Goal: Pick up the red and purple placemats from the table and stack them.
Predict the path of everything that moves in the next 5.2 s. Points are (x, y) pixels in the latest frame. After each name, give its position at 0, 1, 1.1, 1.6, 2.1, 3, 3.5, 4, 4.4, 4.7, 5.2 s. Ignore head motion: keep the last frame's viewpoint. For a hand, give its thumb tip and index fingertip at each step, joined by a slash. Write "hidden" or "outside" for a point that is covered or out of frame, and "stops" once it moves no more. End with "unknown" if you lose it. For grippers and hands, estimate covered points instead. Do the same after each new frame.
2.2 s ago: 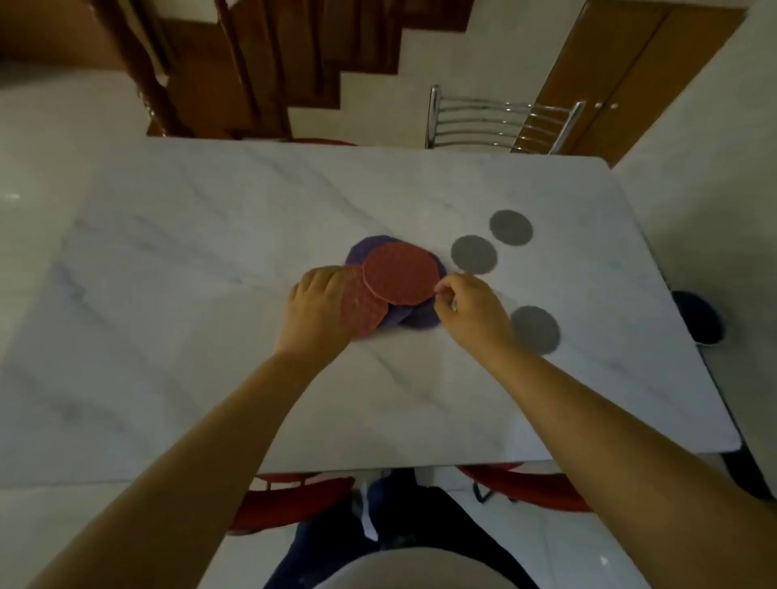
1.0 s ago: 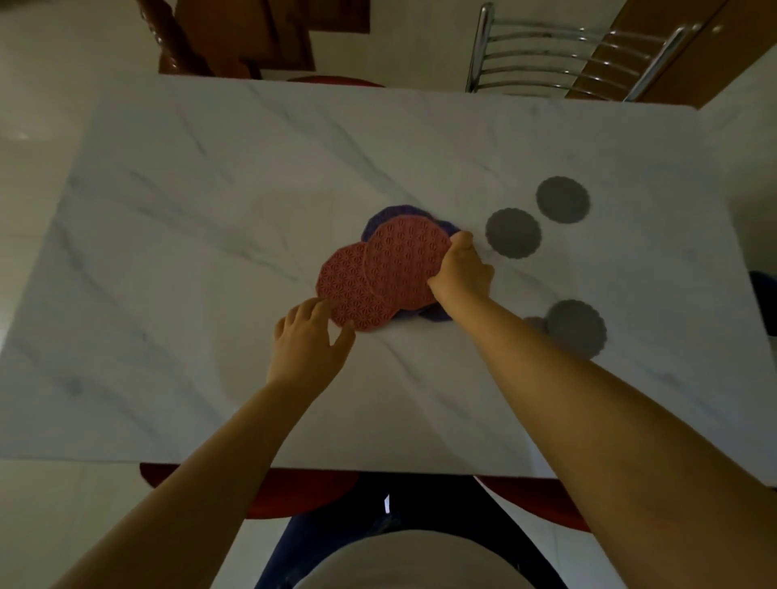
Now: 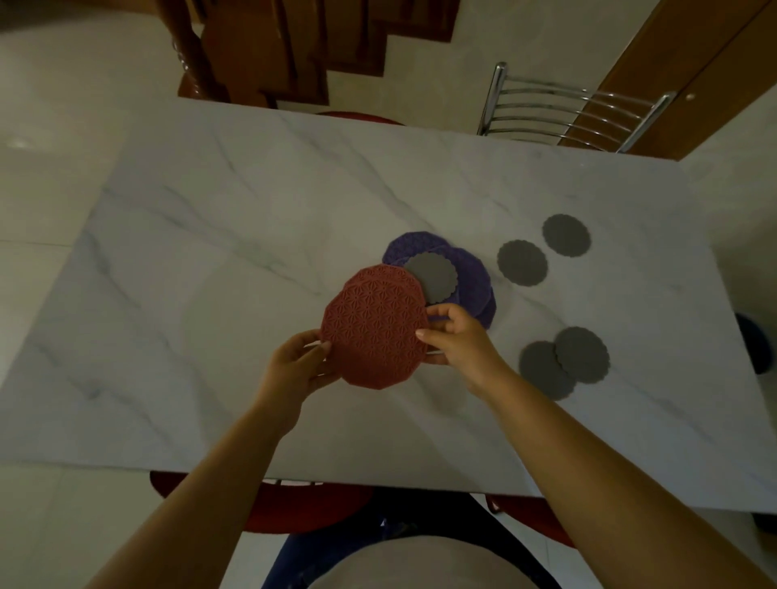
red placemat: (374, 335) (307, 349) (306, 351) (332, 346) (360, 339) hidden hidden hidden hidden hidden hidden
red placemat: (386, 281) (375, 304) (376, 306) (432, 289) (417, 340) (389, 330) (368, 322) (393, 316) (383, 309) (376, 313) (378, 316)
purple placemat: (447, 299) (447, 299) (447, 299) (447, 299) (447, 299) (447, 299) (447, 299) (447, 299) (447, 299) (429, 280) (458, 269)
gray scalloped coaster: (431, 276) (431, 276) (431, 276) (431, 276) (431, 276) (431, 276) (424, 273) (536, 274) stops
left hand: (327, 345)/(333, 337) (262, 368)/(266, 359) (261, 370)/(265, 359) (288, 361)/(292, 354) (353, 352)/(358, 343) (347, 350)/(350, 332) (322, 346)/(329, 325) (347, 338)/(355, 318) (341, 334)/(345, 314) (335, 340)/(337, 320) (346, 337)/(347, 317)
right hand: (418, 331)/(421, 315) (390, 310)/(416, 276) (392, 311)/(417, 277) (465, 283)/(471, 268) (455, 329)/(457, 313) (446, 296)/(445, 283) (429, 278)/(450, 257) (556, 279)/(570, 278) (435, 286)/(455, 267) (433, 297)/(452, 275) (484, 274)/(493, 261)

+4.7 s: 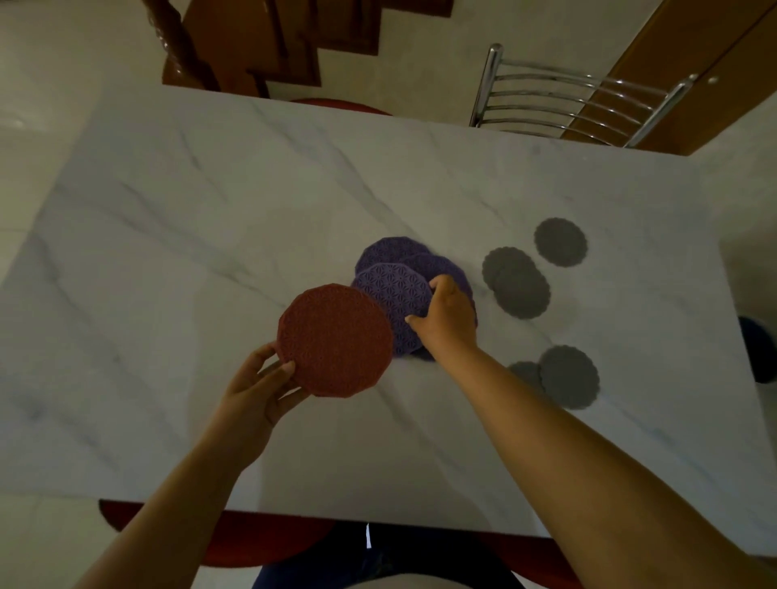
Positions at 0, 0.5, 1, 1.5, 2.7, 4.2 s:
red placemat: (335, 340) (337, 343) (331, 341) (385, 418) (362, 404) (379, 414)
purple placemat: (396, 304) (404, 322) (378, 376) (373, 388) (349, 354) hidden
purple placemat: (436, 270) (436, 270) (436, 270) (436, 270) (453, 275) (362, 354)
left hand: (291, 367)/(292, 345) (303, 365)/(303, 343) (330, 362)/(343, 340) (339, 382)/(342, 353) (304, 376)/(306, 351) (316, 381)/(323, 356)
right hand: (409, 314)/(431, 289) (456, 299)/(468, 284) (433, 336)/(448, 315) (428, 349)/(437, 324) (485, 267)/(498, 258) (439, 323)/(439, 306)

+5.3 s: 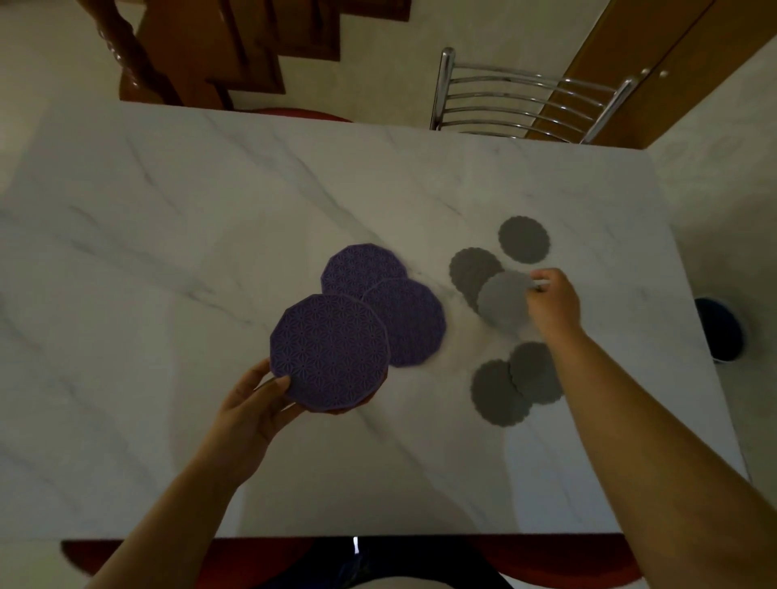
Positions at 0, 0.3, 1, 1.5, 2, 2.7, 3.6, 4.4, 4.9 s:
purple placemat: (329, 351) (321, 358) (310, 361) (330, 360) (300, 373) hidden hidden hidden hidden
purple placemat: (407, 319) (407, 319) (394, 324) (422, 317) (355, 391) (317, 379) (270, 343) (273, 374) (242, 387)
purple placemat: (362, 273) (362, 273) (362, 273) (362, 273) (362, 273) (362, 273) (363, 283) (408, 299) (341, 359)
left hand: (284, 382)/(289, 358) (278, 389)/(281, 365) (265, 396)/(269, 371) (288, 390)/(292, 364) (305, 406)/(316, 376) (286, 390)/(296, 369) (242, 375)/(244, 350) (248, 394)/(251, 369) (267, 398)/(285, 367)
right hand: (534, 289)/(532, 276) (479, 296)/(492, 272) (405, 331)/(435, 289) (477, 289)/(485, 266) (407, 350)/(413, 331) (372, 340)/(375, 318) (364, 304)/(406, 255) (445, 295)/(455, 281) (387, 341)/(394, 324)

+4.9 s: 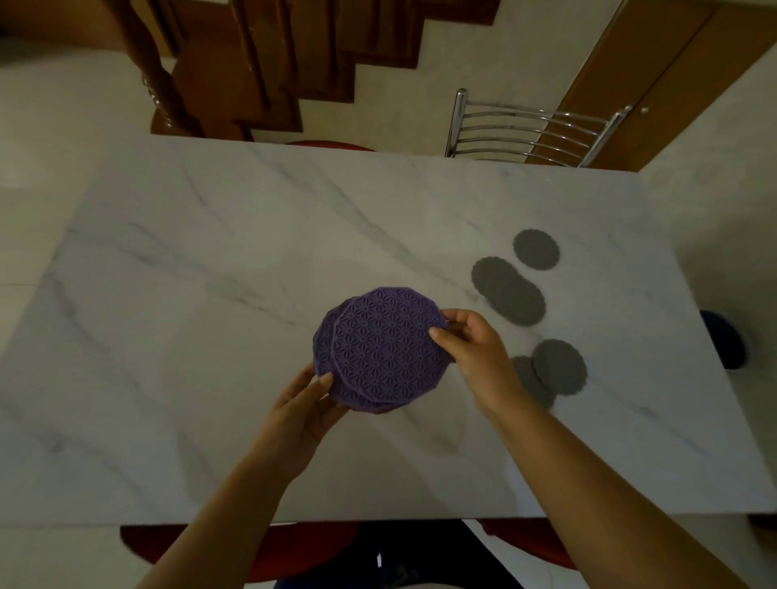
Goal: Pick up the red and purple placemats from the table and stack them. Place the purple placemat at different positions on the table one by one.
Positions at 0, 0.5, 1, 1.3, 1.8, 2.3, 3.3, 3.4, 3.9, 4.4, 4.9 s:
purple placemat: (325, 355) hidden hidden hidden hidden hidden (680, 364) (682, 359) (672, 363) (691, 363) (681, 378)
purple placemat: (391, 345) (385, 366) (415, 392) (476, 423) (695, 511) (764, 519) (771, 329) (766, 304) (665, 299) (655, 302) (655, 302)
left hand: (329, 378)/(340, 354) (333, 392)/(346, 367) (361, 408)/(376, 383) (419, 429)/(428, 400) (631, 512)/(621, 471) (701, 544)/(687, 502) (675, 400)/(654, 376) (679, 394)/(650, 370) (685, 402)/(648, 380) (701, 402)/(665, 378) (675, 415)/(639, 389)
right hand: (432, 328)/(436, 315) (425, 353)/(426, 328) (467, 384)/(478, 359) (532, 424)/(544, 405) (764, 518)/(761, 476) outside outside outside (686, 293)/(700, 290) (712, 297)/(693, 289) (719, 354)/(691, 330)

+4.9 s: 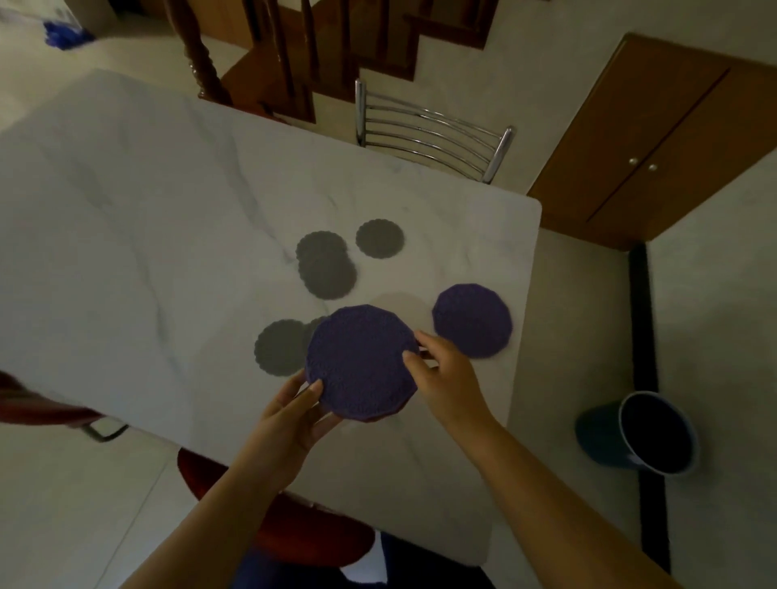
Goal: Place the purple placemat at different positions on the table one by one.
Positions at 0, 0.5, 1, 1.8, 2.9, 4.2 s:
red placemat: hidden hidden hidden (155, 395) (169, 421) hidden
purple placemat: hidden hidden hidden (152, 343) (166, 363) outside
purple placemat: (363, 362) (200, 360) (172, 368) (303, 416) (302, 423) (315, 426)
left hand: (321, 386)/(327, 361) (131, 373)/(164, 348) (79, 373)/(120, 353) (70, 357)/(102, 341) (90, 377)/(118, 358) outside
right hand: (405, 349)/(410, 326) (227, 357)/(242, 344) (201, 368)/(208, 366) (326, 441)/(325, 435) (330, 448)/(338, 442) outside

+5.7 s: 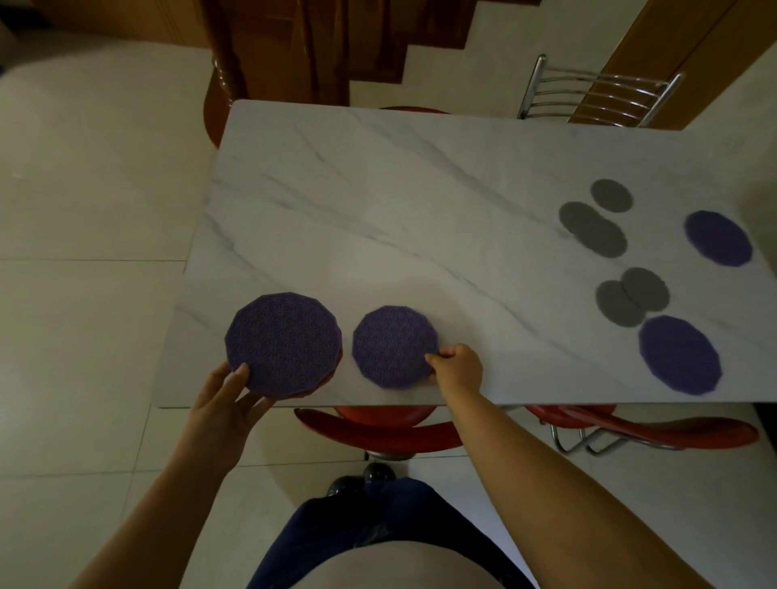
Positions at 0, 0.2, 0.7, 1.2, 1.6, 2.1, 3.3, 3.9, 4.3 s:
red placemat: (324, 381) (328, 381) (307, 364) hidden hidden hidden (264, 92) (265, 107) (266, 109)
purple placemat: (284, 345) (286, 345) (262, 328) (27, 275) (69, 204) (168, 146) (247, 194) (256, 223) (255, 222)
left hand: (243, 371)/(250, 358) (246, 370)/(253, 358) (216, 356)/(226, 340) outside (8, 192)/(43, 185) (143, 125)/(158, 125) (250, 69)/(266, 78) (254, 81)/(272, 94) (253, 82)/(271, 96)
right hand: (424, 354)/(435, 356) (434, 358)/(441, 355) (331, 295)/(326, 307) (48, 259)/(86, 246) (114, 206)/(133, 214) (199, 164)/(200, 168) (229, 209)/(239, 213) (239, 238)/(245, 251) (238, 238)/(245, 259)

